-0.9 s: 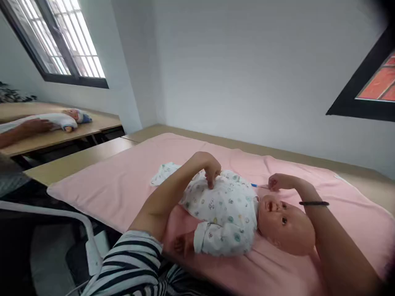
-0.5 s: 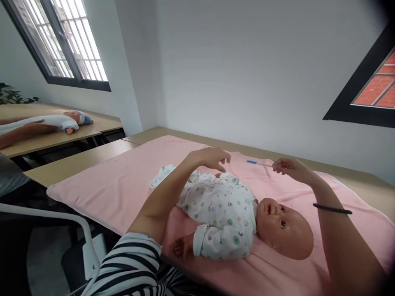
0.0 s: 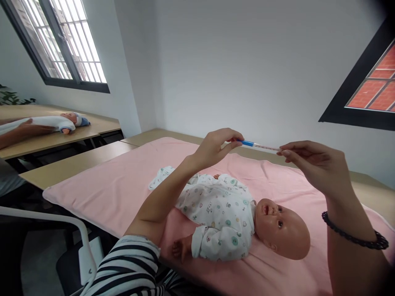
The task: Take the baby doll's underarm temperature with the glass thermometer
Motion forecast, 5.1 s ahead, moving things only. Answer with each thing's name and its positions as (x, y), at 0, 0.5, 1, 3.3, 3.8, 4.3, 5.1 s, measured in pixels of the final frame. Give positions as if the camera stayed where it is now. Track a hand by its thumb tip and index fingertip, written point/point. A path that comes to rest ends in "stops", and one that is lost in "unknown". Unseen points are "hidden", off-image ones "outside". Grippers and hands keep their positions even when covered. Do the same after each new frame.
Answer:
glass thermometer with blue end: (259, 146) (260, 149) (261, 146) hidden hidden (275, 176) (350, 165)
left hand: (241, 142)/(244, 143) (236, 136)/(230, 150) (235, 140)/(238, 144) (128, 119)/(148, 125) (118, 117)/(124, 107) (94, 114)/(97, 108) (206, 188)/(203, 190)
right hand: (285, 153)/(284, 150) (298, 152)/(293, 162) (286, 158)/(290, 152) unknown

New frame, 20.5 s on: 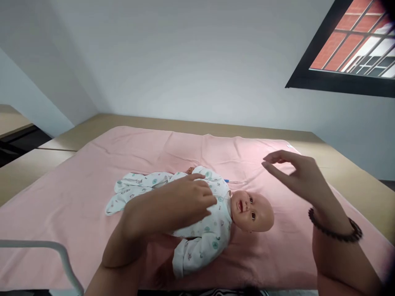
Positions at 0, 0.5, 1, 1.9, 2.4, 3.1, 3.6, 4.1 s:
baby doll in white patterned onesie: (210, 210) (210, 210) (202, 209) (198, 185) (198, 189) (197, 186) stops
right hand: (266, 166)/(267, 164) (240, 181)/(235, 183) (254, 218)/(242, 189) (254, 203)/(253, 169) (256, 205)/(251, 177) stops

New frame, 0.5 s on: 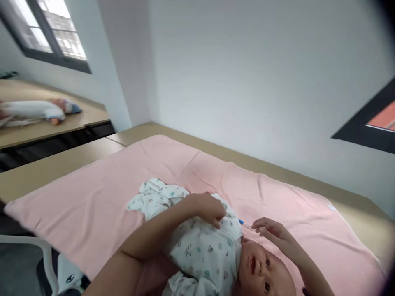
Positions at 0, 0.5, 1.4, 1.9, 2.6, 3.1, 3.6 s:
baby doll in white patterned onesie: (210, 245) (208, 244) (212, 215) (210, 218) (210, 214) stops
left hand: (217, 228)/(212, 222) (206, 211)/(204, 207) (203, 183)/(199, 185) (162, 215)/(185, 182) (178, 187)/(187, 179) (173, 248)/(179, 232) (184, 253)/(200, 240)
right hand: (258, 229)/(251, 229) (267, 288)/(258, 240) (271, 267)/(276, 221) (272, 271)/(272, 228) (271, 269)/(271, 229) stops

